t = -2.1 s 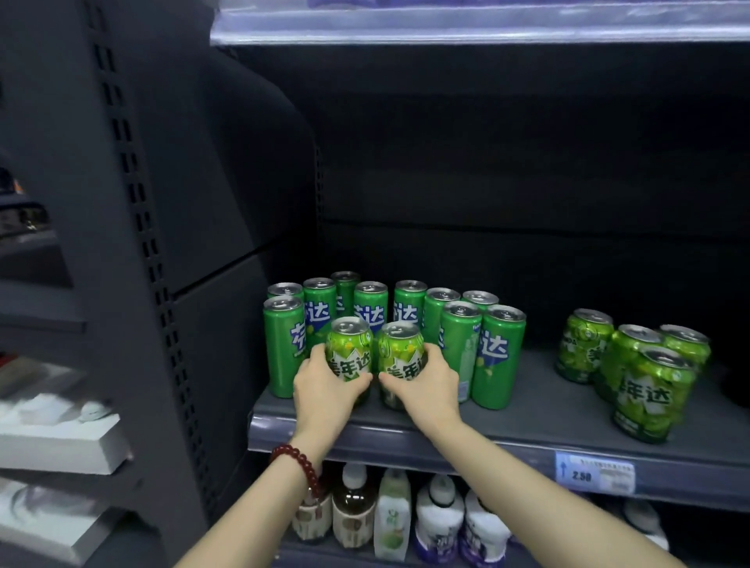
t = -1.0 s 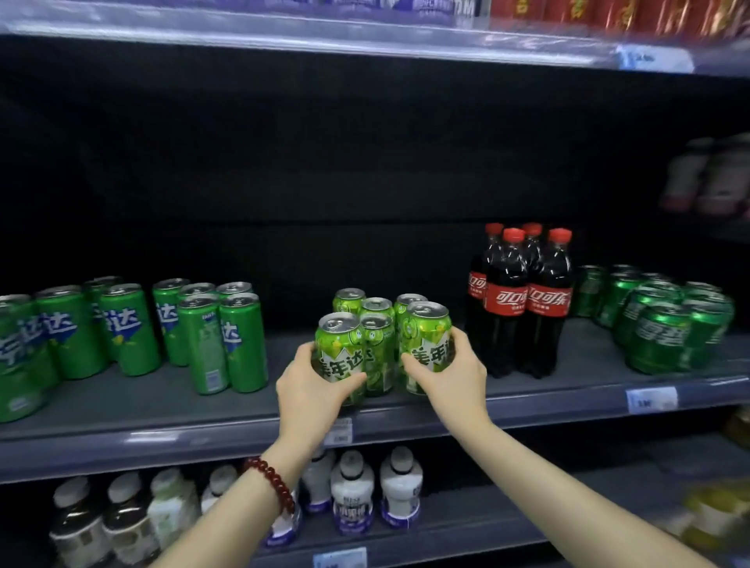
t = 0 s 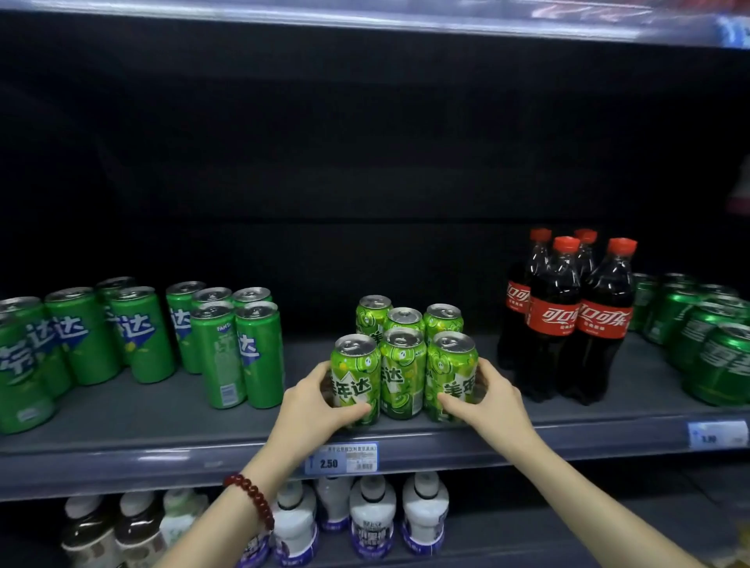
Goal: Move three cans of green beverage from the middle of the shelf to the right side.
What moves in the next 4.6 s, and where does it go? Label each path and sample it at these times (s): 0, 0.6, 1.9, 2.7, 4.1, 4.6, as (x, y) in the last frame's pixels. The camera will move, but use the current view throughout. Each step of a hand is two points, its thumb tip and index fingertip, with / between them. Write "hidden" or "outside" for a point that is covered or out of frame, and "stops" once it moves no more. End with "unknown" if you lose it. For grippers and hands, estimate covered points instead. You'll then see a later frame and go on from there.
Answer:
short lime-green Mirinda can: (374, 321) (374, 321) (374, 321) (374, 321) (358, 332) (356, 333)
left hand: (371, 408)/(351, 369) (372, 408)/(345, 368) (371, 408)/(345, 356) (354, 304)/(345, 289) (367, 335)/(368, 319) (347, 338)/(351, 314)
right hand: (435, 398)/(450, 366) (439, 402)/(451, 367) (397, 371)/(390, 331) (461, 311)/(461, 304) (449, 336)/(438, 317) (454, 339)/(435, 313)

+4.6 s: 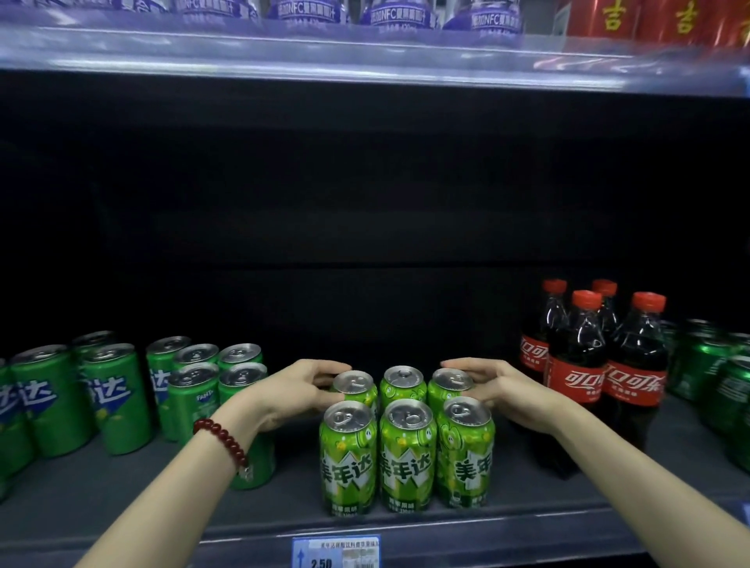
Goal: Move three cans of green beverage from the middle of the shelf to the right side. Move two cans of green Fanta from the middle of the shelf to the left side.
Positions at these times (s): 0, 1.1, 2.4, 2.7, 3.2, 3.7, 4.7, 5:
tall green Fanta can: (195, 408) (195, 408) (195, 408) (195, 408) (200, 425) (176, 433) outside outside
tall green Fanta can: (247, 422) (247, 422) (247, 422) (247, 422) (242, 424) (234, 430) (55, 462) (52, 461)
left hand: (344, 404)/(349, 373) (365, 387)/(356, 368) (98, 476)/(110, 460) (118, 476)/(127, 458) (211, 461)/(195, 421) (201, 482)/(185, 432) (29, 509)/(13, 465) outside
right hand: (464, 405)/(442, 371) (402, 401)/(390, 378) (136, 467)/(138, 456) (177, 467)/(180, 462) (209, 464)/(258, 427) (215, 465)/(247, 420) (20, 503)/(87, 443) (20, 498)/(86, 440)

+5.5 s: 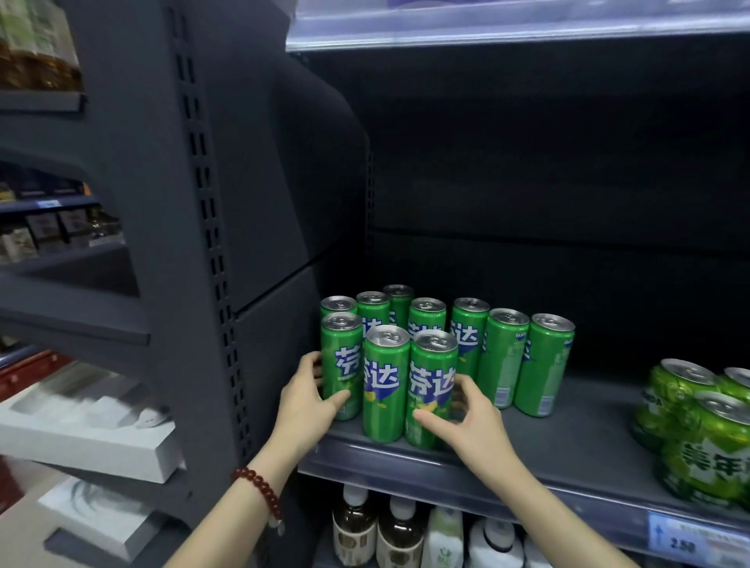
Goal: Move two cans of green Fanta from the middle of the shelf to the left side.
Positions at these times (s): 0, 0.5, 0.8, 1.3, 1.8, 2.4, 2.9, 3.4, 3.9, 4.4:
tall green Fanta can: (342, 365) (338, 376) stops
tall green Fanta can: (504, 358) (504, 358) (504, 358) (504, 358) (504, 358) (504, 358) (505, 352) (504, 367) (504, 396) (498, 396)
tall green Fanta can: (545, 364) (545, 364) (545, 364) (545, 364) (545, 364) (545, 364) (557, 360) (562, 373) (563, 398) (560, 404)
left hand: (348, 391)/(328, 351) (348, 408)/(327, 359) (342, 412)/(324, 361) (333, 413)/(314, 379) (449, 424)/(446, 410) (519, 393)/(483, 366) (513, 385)/(479, 357) (525, 405)/(480, 359) (512, 441)/(487, 384) (523, 443)/(469, 383)
right hand: (412, 413)/(434, 378) (408, 412)/(430, 376) (405, 411)/(427, 371) (403, 416)/(424, 371) (466, 437)/(475, 399) (538, 397)/(564, 377) (525, 376)/(553, 361) (525, 396)/(552, 364) (538, 423)/(550, 389) (528, 425)/(555, 396)

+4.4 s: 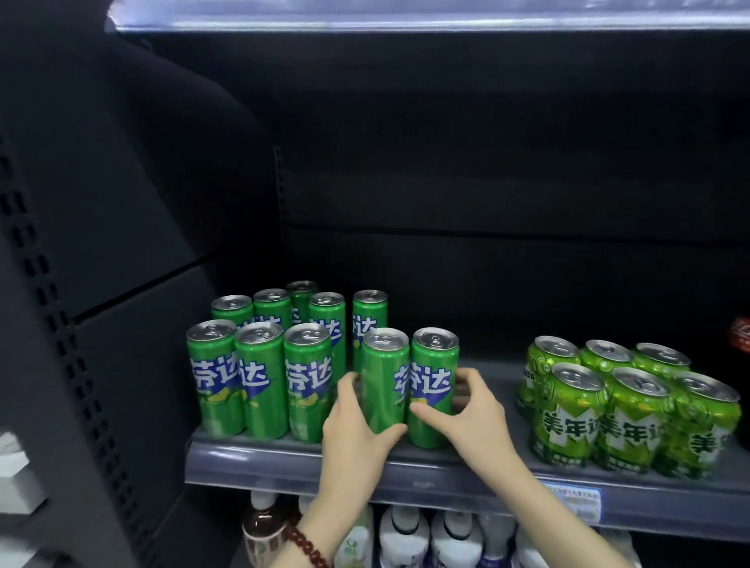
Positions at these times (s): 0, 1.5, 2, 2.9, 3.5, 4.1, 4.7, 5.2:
tall green Fanta can: (384, 384) (356, 389) stops
tall green Fanta can: (432, 386) (409, 392) stops
tall green Fanta can: (328, 328) (328, 328) (328, 328) (322, 318) (315, 321) (306, 321) stops
left hand: (408, 427)/(361, 374) (323, 354)/(301, 370) (267, 291)/(265, 290) (286, 323)/(275, 300) (276, 325)/(280, 315) (279, 301)/(278, 287) (297, 280)/(287, 267) (327, 301)/(308, 286)
right hand: (410, 409)/(438, 379) (397, 303)/(396, 295) (322, 289)/(328, 285) (309, 320)/(332, 297) (313, 328)/(313, 310) (324, 324)/(319, 283) (361, 318)/(370, 290) (364, 323)/(374, 296)

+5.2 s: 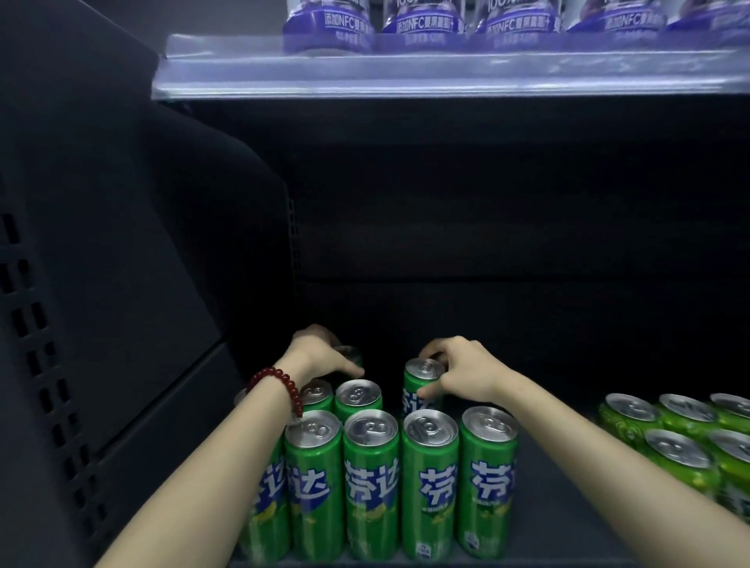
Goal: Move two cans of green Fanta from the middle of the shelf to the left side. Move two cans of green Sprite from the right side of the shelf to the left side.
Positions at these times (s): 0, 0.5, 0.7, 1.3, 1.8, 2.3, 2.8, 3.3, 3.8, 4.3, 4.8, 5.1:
tall green Fanta can: (423, 390) (457, 398) (463, 403) (454, 407) (475, 420) (475, 420) hidden hidden hidden hidden hidden hidden
tall green Fanta can: (345, 365) (414, 383) (420, 397) (415, 402) (428, 418) (448, 442) hidden hidden hidden hidden hidden hidden
left hand: (367, 369)/(337, 350) (438, 378)/(412, 352) (442, 404)/(414, 379) (436, 375)/(408, 359) (472, 422)/(461, 403) outside outside outside outside outside outside outside
right hand: (416, 396)/(418, 360) (455, 411)/(447, 375) (467, 411)/(455, 377) (453, 386)/(450, 381) (495, 417)/(495, 404) outside outside outside outside outside outside outside

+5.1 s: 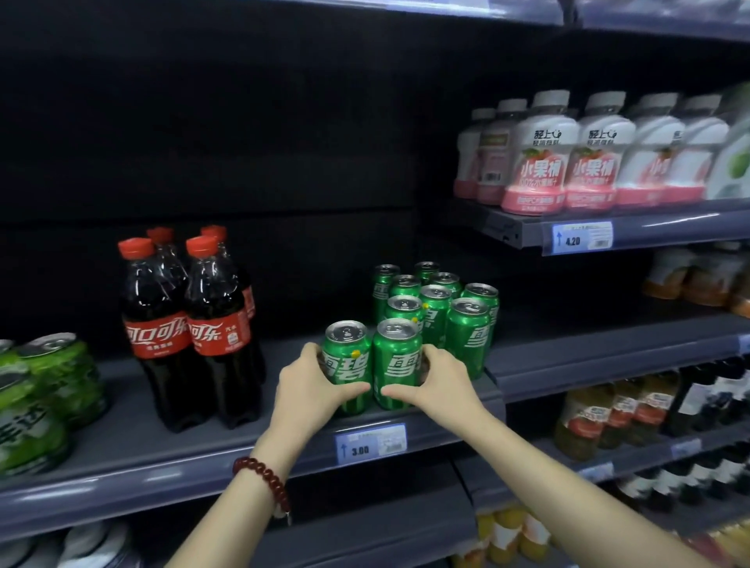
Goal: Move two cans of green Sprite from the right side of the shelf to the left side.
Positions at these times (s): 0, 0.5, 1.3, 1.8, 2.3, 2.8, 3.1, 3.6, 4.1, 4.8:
green Sprite can: (347, 367) (315, 370) stops
green Sprite can: (397, 363) (364, 365) (374, 369) stops
green Sprite can: (403, 316) (403, 316) (403, 316) (409, 332) (398, 331) (415, 339) (419, 352) (410, 355) stops
green Sprite can: (468, 337) (468, 337) (468, 337) (470, 337) (467, 338) (464, 340) (470, 349) (456, 355) stops
left hand: (370, 386)/(334, 359) (341, 389)/(298, 368) (361, 354)/(339, 306) (454, 357)/(410, 326) (422, 349)/(379, 340) (439, 355)/(407, 350) (444, 365)/(409, 362) (428, 372)/(406, 378) (437, 326)/(425, 338) (449, 301)/(421, 290)
right hand: (379, 387)/(406, 358) (342, 391)/(378, 359) (407, 390)/(415, 355) (477, 354)/(488, 338) (471, 355)/(476, 326) (463, 357)/(472, 326) (466, 370)/(476, 338) (453, 378)/(462, 342) (476, 347)/(475, 344) (463, 303)/(483, 275)

